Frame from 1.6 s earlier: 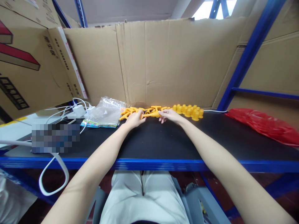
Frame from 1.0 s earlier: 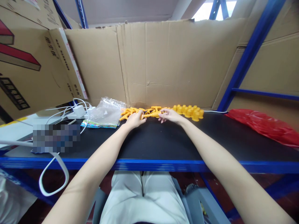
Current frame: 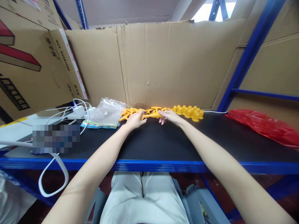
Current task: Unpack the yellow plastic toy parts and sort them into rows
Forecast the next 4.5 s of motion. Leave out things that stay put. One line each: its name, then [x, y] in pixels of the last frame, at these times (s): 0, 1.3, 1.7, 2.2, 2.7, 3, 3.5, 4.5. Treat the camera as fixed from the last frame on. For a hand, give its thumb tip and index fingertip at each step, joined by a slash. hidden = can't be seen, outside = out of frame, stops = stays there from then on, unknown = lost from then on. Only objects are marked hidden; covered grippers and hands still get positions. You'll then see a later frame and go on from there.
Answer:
yellow plastic corkscrew with sleeve: [151, 115] [151, 115] [151, 115] [152, 115] [162, 107] [170, 103] [158, 107] [159, 109]
left hand: [146, 120]/[144, 115] [146, 120]/[144, 116] [146, 120]/[144, 115] [146, 120]/[144, 115] [147, 117]/[146, 109] [146, 119]/[146, 120] [146, 119]/[146, 122] [147, 120]/[146, 123]
right hand: [157, 111]/[159, 118] [157, 112]/[158, 118] [157, 111]/[158, 118] [157, 110]/[156, 116] [171, 103]/[171, 106] [171, 105]/[175, 104] [161, 113]/[161, 110] [159, 111]/[162, 111]

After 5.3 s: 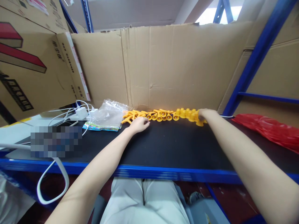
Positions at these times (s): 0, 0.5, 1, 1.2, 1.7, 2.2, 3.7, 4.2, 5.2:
yellow bell-shaped plastic sleeve: [193, 122] [189, 122] [175, 122] [175, 122] [174, 123] [174, 123] [166, 121] [163, 119] [164, 122]
yellow T-handle corkscrew: hidden hidden [125, 120] [125, 120] [123, 122] [131, 122] [139, 121] [141, 118] [144, 120]
left hand: [149, 123]/[148, 126] [149, 123]/[148, 126] [148, 122]/[147, 125] [142, 117]/[142, 119] [138, 118]/[140, 117] [131, 127]/[131, 123] [142, 122]/[141, 120] stops

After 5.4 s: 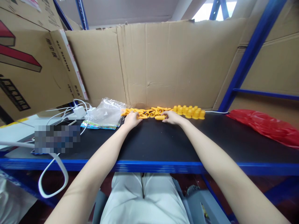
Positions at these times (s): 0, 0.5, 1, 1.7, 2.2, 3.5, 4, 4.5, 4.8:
yellow bell-shaped plastic sleeve: [160, 118] [160, 117] [159, 116] [156, 117] stops
right hand: [163, 121]/[161, 116] [163, 120]/[161, 115] [162, 120]/[160, 115] [157, 113]/[156, 117] [157, 110]/[156, 117] [156, 116]/[157, 116] stops

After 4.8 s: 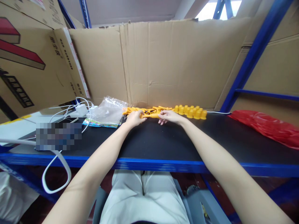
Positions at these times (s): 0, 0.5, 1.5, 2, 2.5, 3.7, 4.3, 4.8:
yellow bell-shaped plastic sleeve: [156, 115] [156, 116] [180, 98] [174, 107] [172, 111] [172, 113] [172, 113] hidden
yellow T-handle corkscrew: [146, 116] [146, 116] [170, 95] [170, 102] [169, 105] [169, 108] stops
yellow bell-shaped plastic sleeve: [190, 114] [190, 114] [190, 114] [190, 114] [190, 114] hidden [183, 115] [175, 118]
left hand: [146, 118]/[143, 114] [146, 118]/[144, 115] [147, 118]/[147, 113] [146, 119]/[147, 117] [147, 119]/[147, 119] [146, 120]/[147, 119] [146, 120]/[147, 121] [137, 116]/[142, 114]
right hand: [157, 115]/[159, 117] [157, 110]/[159, 119] [178, 98]/[182, 99] [171, 110]/[174, 107] [169, 114]/[172, 110] [188, 116]/[191, 109] [182, 116]/[184, 110] [177, 117]/[175, 114]

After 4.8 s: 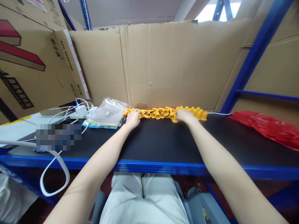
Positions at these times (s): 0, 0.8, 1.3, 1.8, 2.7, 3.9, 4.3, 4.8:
yellow bell-shaped plastic sleeve: [175, 119] [158, 120] [157, 120] [157, 120] [159, 121] [162, 121] [162, 121] [159, 120]
yellow T-handle corkscrew: hidden hidden hidden [138, 117] [142, 123] [142, 125] [143, 124] [145, 122]
left hand: [137, 117]/[142, 115] [140, 119]/[137, 118] [139, 118]/[136, 119] [140, 120]/[139, 121] [142, 109]/[140, 112] [142, 128]/[137, 126] [143, 126]/[140, 124] [145, 123]/[143, 122]
right hand: [177, 118]/[175, 115] [162, 119]/[156, 114] [161, 119]/[156, 114] [161, 120]/[156, 114] [159, 118]/[159, 116] [164, 126]/[164, 120] [166, 125]/[164, 120] [162, 124]/[159, 118]

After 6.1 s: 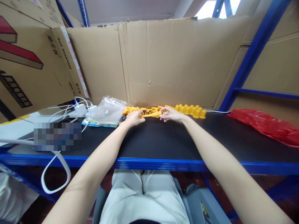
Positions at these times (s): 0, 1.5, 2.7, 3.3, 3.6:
right hand: [159, 116]/[160, 113] [158, 110]/[160, 118] [157, 115]/[157, 112] stops

